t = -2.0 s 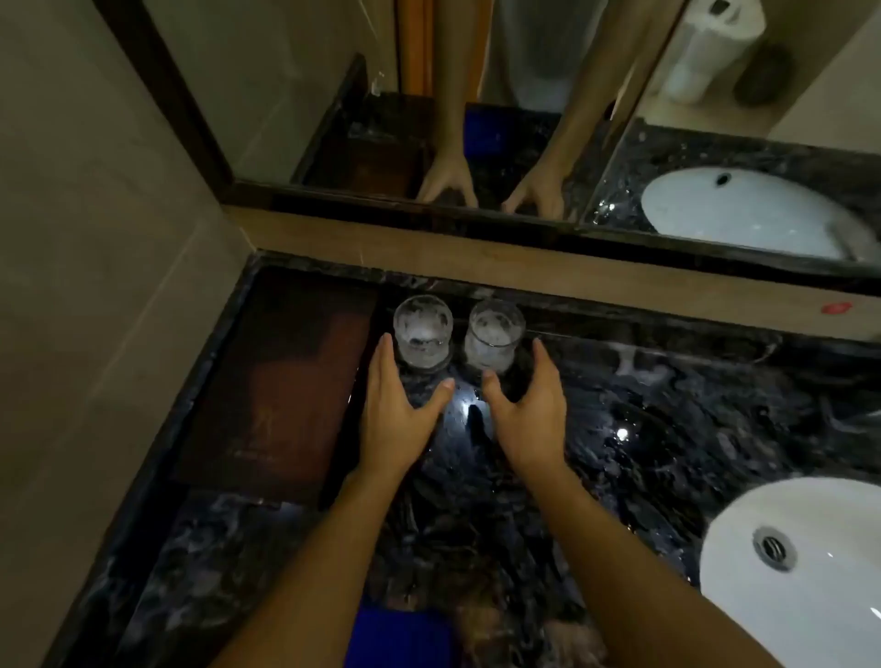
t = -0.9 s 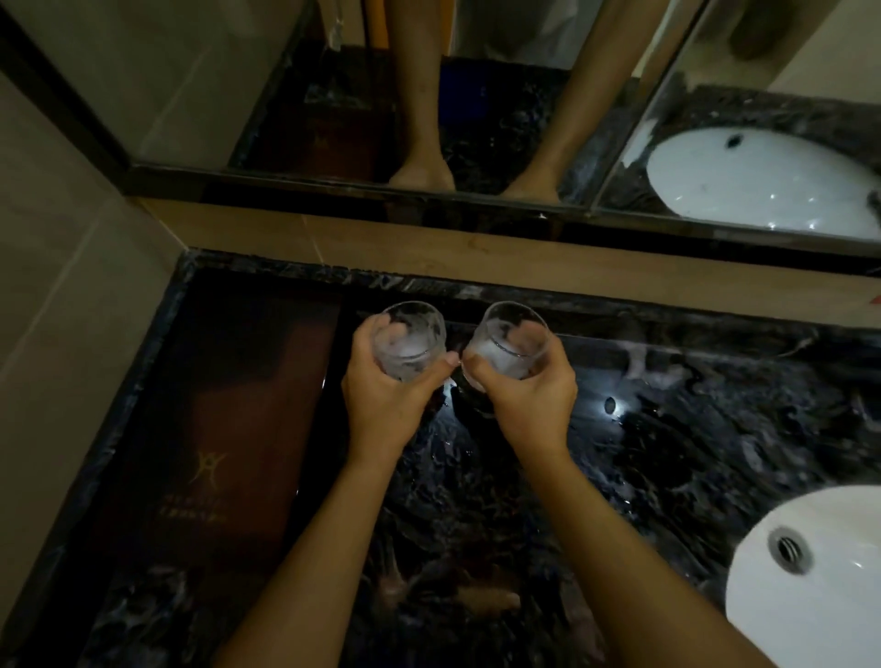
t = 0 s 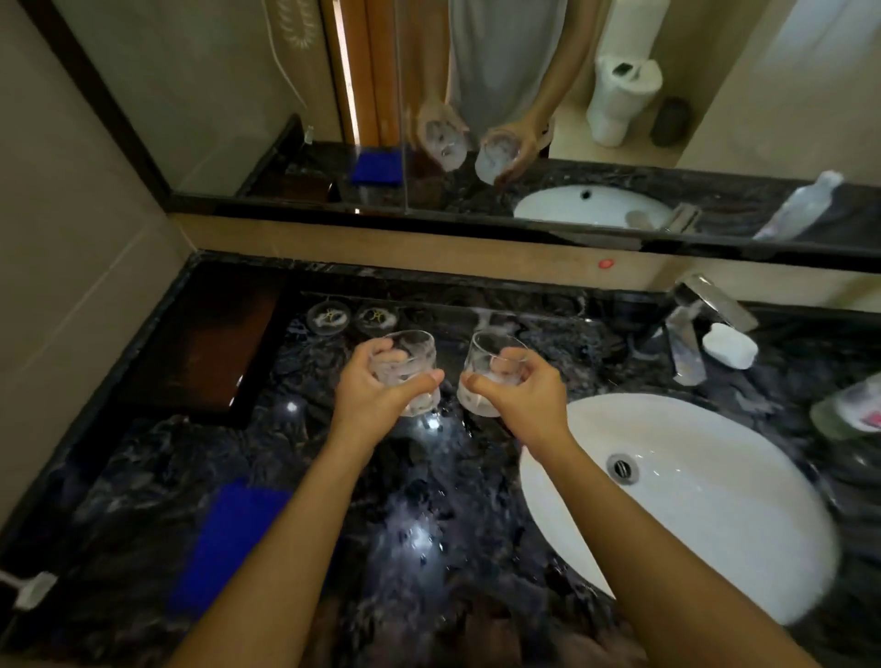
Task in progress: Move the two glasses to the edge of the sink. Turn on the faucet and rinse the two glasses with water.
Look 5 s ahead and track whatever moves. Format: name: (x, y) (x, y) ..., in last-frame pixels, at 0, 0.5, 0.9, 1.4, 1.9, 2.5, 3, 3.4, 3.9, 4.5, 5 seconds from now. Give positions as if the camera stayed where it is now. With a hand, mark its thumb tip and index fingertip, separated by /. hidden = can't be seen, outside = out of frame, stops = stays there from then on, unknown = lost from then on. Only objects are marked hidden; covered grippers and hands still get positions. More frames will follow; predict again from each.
clear drinking glass: (409, 370) (483, 484) (526, 571) (634, 645) (661, 659) (662, 664) (658, 661) (674, 665) outside stops
clear drinking glass: (491, 370) (557, 474) (615, 561) (735, 651) (743, 657) (744, 658) (740, 660) (751, 661) outside stops
left hand: (439, 375)/(398, 344) (525, 500)/(475, 453) (579, 615)/(522, 534) outside/(637, 622) outside/(678, 647) outside/(687, 655) outside/(675, 634) outside/(698, 631) (650, 575)/(604, 523) (613, 410)/(585, 366) (614, 412)/(582, 368)
right hand: (467, 375)/(498, 357) (540, 496)/(567, 462) (597, 600)/(629, 551) outside/(768, 664) outside outside outside/(807, 664) outside/(826, 644) (791, 577)/(786, 534) (703, 370)/(710, 354) (744, 318)/(733, 316)

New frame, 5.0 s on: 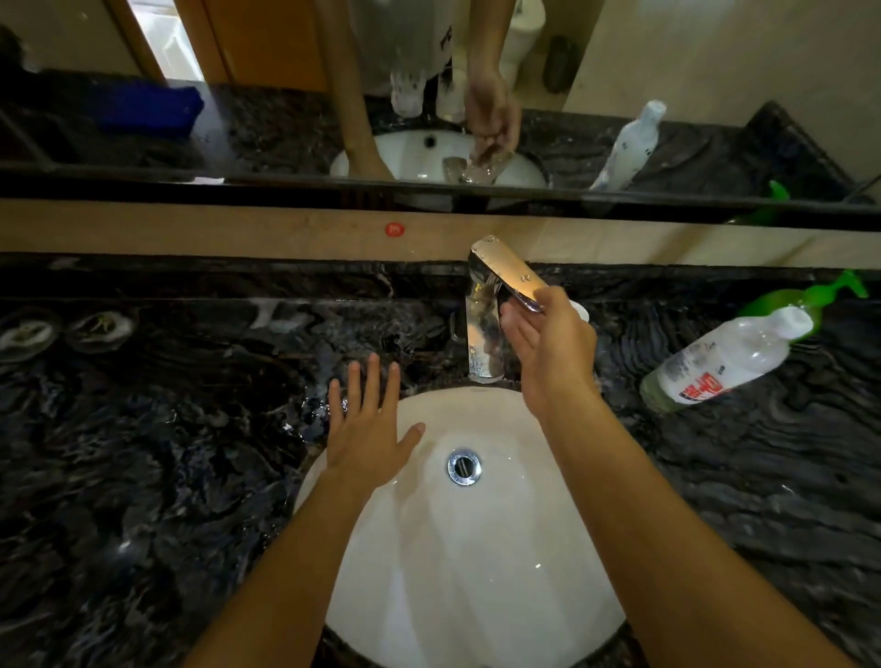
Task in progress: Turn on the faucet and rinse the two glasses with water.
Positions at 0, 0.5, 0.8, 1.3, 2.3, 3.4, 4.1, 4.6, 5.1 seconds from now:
clear drinking glass: outside outside outside outside outside (473, 383) (472, 384) (467, 389) (475, 397)
left hand: (422, 419)/(387, 365) (422, 425)/(386, 363) (419, 422)/(385, 366) (426, 533)/(409, 466) outside/(391, 585) (419, 635)/(389, 568) stops
right hand: (534, 296)/(526, 292) (572, 253)/(523, 268) (566, 272)/(530, 284) (523, 481)/(517, 470) outside (449, 431)/(482, 395) (448, 440)/(482, 389) (454, 445)/(479, 394) (487, 446)/(464, 398)

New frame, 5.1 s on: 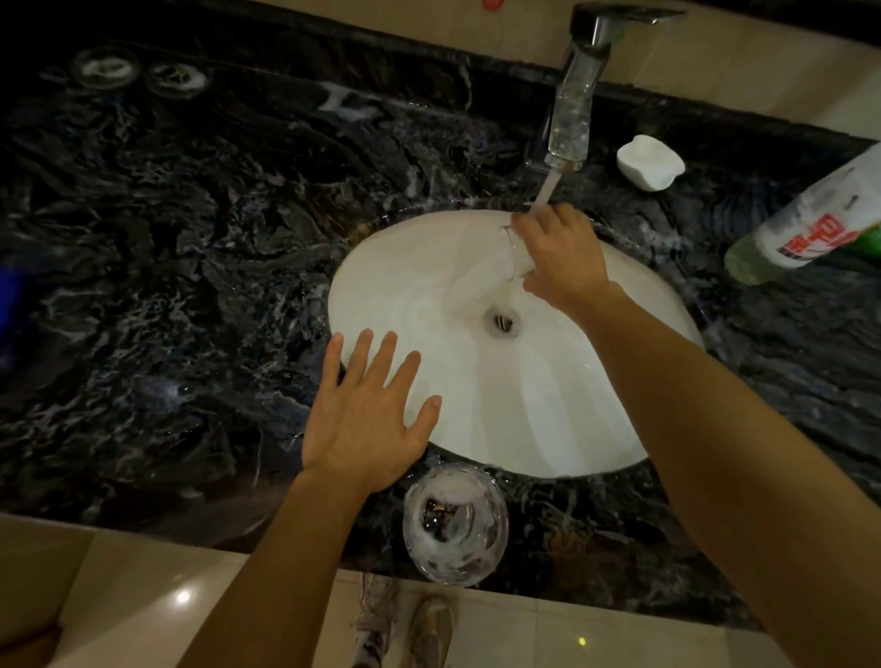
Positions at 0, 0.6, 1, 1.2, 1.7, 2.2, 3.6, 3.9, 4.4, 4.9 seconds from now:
clear drinking glass: (531, 248) (539, 215) (540, 209) (535, 209) (548, 207) (562, 208) (520, 218) (521, 231) (537, 225) (538, 226)
left hand: (437, 394)/(415, 347) (436, 393)/(414, 351) (437, 395)/(414, 354) (437, 394)/(412, 357) (435, 396)/(409, 361) (435, 395)/(409, 362) (435, 395)/(409, 371) stops
right hand: (538, 281)/(525, 221) (544, 235)/(530, 190) (525, 240)/(533, 185) (522, 242)/(551, 177) (504, 205)/(554, 181) (578, 157)/(556, 188) (558, 194)/(517, 209) (502, 192)/(519, 216) (499, 231)/(546, 211) (502, 229)/(546, 212)

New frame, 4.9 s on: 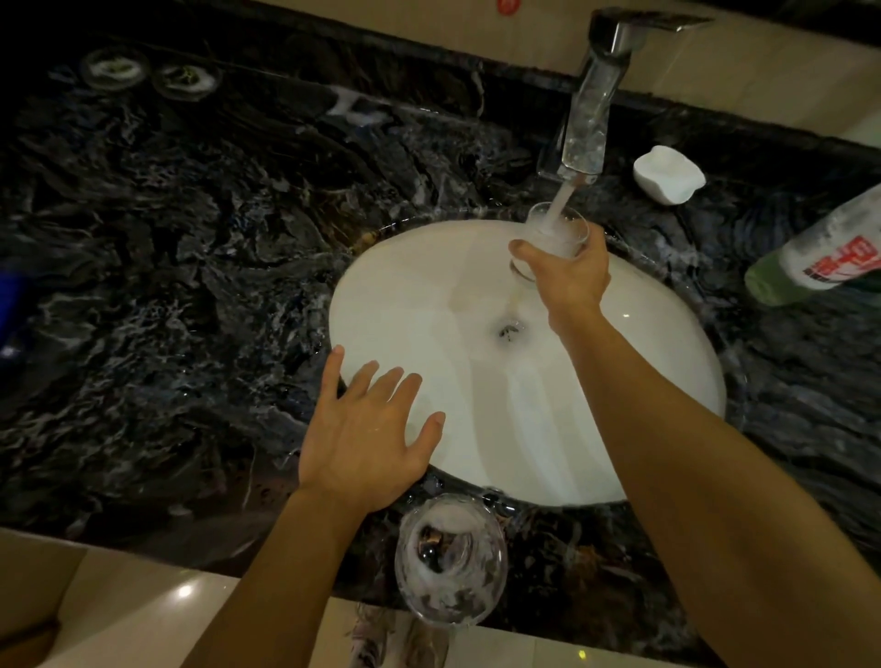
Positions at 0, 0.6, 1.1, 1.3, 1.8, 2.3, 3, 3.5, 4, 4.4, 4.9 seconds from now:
clear drinking glass: (549, 240) (539, 264) (538, 251) (541, 246) (547, 223) (551, 213) (559, 227) (568, 229) (555, 235) (548, 235) (541, 230)
right hand: (512, 242)/(558, 225) (514, 297)/(552, 240) (557, 284)/(529, 232) (561, 280)/(516, 241) (539, 258)/(543, 203) (517, 249)/(550, 196) (518, 229)/(571, 216) (541, 217)/(589, 216) (558, 215)/(560, 228) (563, 209)/(540, 221) (500, 234)/(549, 217)

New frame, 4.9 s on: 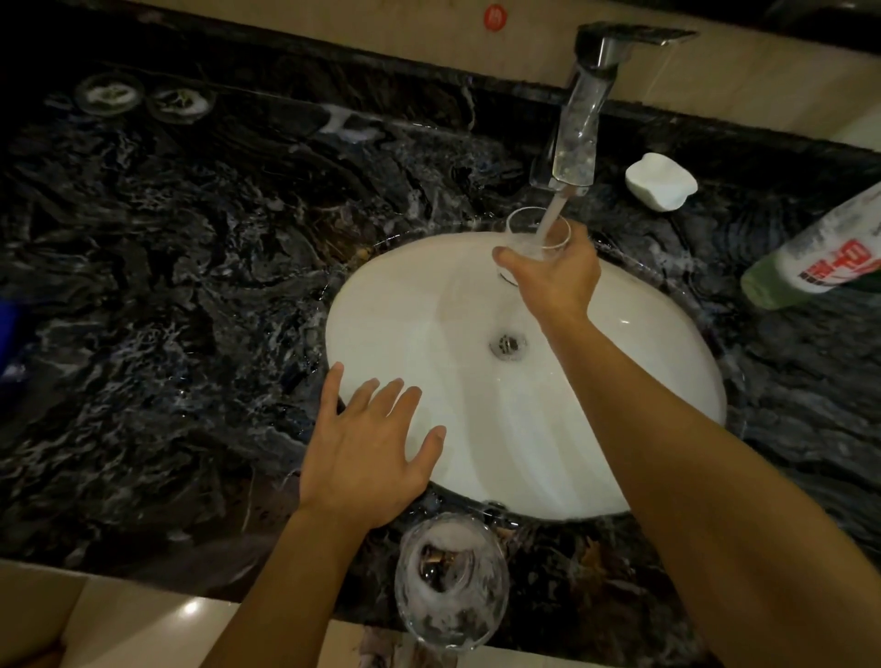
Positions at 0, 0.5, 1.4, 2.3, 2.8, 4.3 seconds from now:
clear drinking glass: (452, 581) (452, 581) (452, 581) (452, 581) (452, 581) (570, 275)
clear drinking glass: (534, 241) (536, 241) (589, 306) (679, 544) (648, 560) (648, 560)
right hand: (493, 247)/(542, 228) (497, 256)/(548, 225) (605, 339)/(559, 288) (627, 561)/(712, 524) (635, 634)/(801, 561) (525, 277)/(575, 267)

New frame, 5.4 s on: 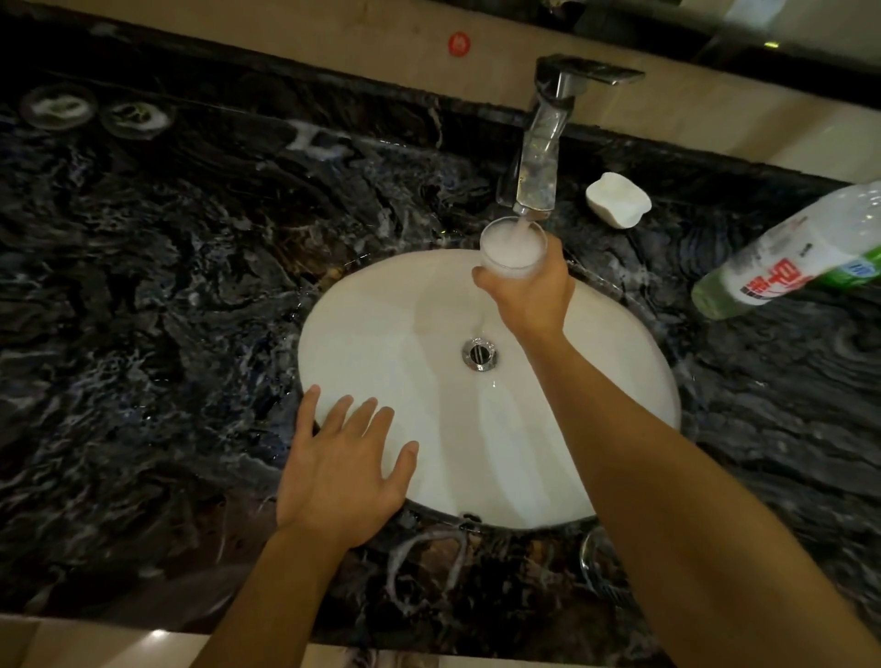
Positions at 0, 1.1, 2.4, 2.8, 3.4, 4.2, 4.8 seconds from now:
clear drinking glass: (512, 252) (517, 258) (512, 249) (517, 252) (500, 246) (510, 247) (495, 272)
right hand: (475, 268)/(527, 232) (510, 240)/(513, 246) (536, 216)/(513, 223) (543, 222)/(514, 239) (466, 242)/(506, 243) (479, 265)/(524, 231) (513, 306)/(499, 249)

